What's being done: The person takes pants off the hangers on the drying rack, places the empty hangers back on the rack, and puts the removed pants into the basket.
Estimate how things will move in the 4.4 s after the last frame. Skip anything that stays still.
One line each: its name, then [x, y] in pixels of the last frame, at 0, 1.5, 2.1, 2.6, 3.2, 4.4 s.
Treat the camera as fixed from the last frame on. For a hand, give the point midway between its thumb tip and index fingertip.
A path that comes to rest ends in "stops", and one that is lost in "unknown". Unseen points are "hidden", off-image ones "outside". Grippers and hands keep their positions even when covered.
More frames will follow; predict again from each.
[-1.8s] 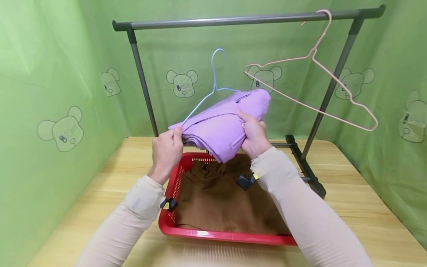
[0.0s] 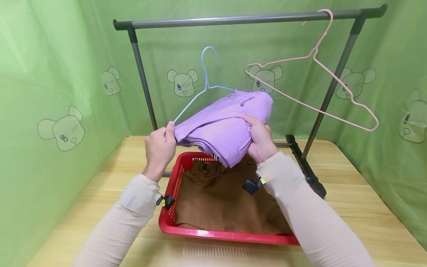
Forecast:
purple pants: [226, 127] [228, 128] [228, 129] [229, 130] [231, 131] [235, 134]
light blue wire hanger: [207, 89] [196, 89] [195, 89] [193, 87] stops

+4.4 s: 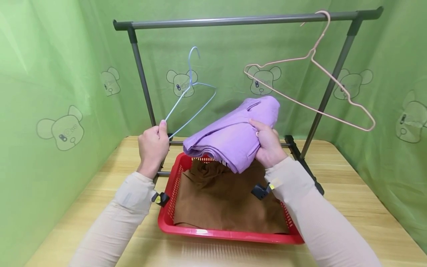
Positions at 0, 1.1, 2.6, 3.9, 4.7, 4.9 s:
purple pants: [234, 134] [234, 139] [233, 148] [237, 151] [245, 149] [245, 149]
right hand: [259, 119] [260, 123] [258, 130] [260, 132] [266, 130] [267, 130]

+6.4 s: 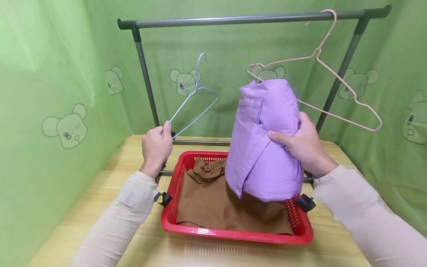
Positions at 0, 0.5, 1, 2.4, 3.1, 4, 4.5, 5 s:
purple pants: [263, 142] [270, 139] [274, 137] [280, 131] [283, 131] [256, 146] [244, 155] [233, 166]
right hand: [287, 124] [294, 122] [299, 121] [312, 119] [313, 120] [287, 140] [270, 154] [254, 166]

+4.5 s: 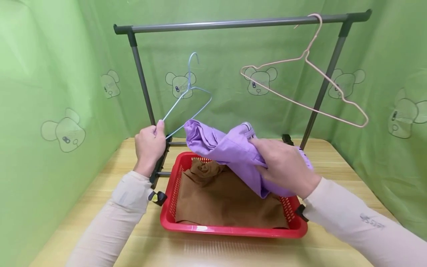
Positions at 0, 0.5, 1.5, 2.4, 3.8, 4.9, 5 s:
purple pants: [239, 153] [227, 165] [212, 177] [215, 181] [215, 183] stops
right hand: [263, 151] [248, 163] [229, 180] [232, 181] [231, 188] stops

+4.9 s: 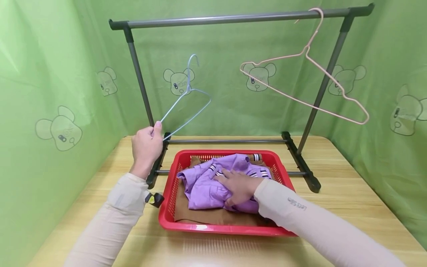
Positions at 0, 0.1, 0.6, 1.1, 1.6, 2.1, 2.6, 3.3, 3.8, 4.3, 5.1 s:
purple pants: [218, 184] [217, 184] [229, 185] stops
light blue wire hanger: [189, 91] [187, 89] [187, 90] [189, 90] [190, 89] [190, 87] [187, 85] [186, 77] [185, 74] [184, 68] [180, 56]
left hand: [169, 132] [169, 132] [168, 132] [169, 132] [169, 132] [169, 131] [169, 131] [168, 127] [168, 126] [168, 121] [166, 111]
right hand: [229, 190] [230, 189] [232, 189] [239, 186] [251, 173] [273, 158] [286, 155] [287, 163] stops

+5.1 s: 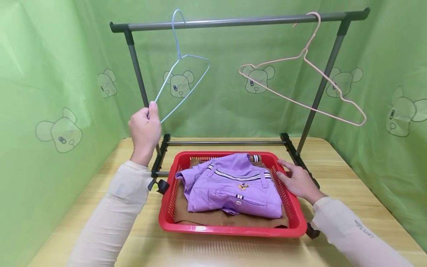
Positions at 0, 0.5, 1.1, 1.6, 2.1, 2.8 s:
left hand: [166, 112] [168, 108] [173, 106] [174, 108] [176, 109] unknown

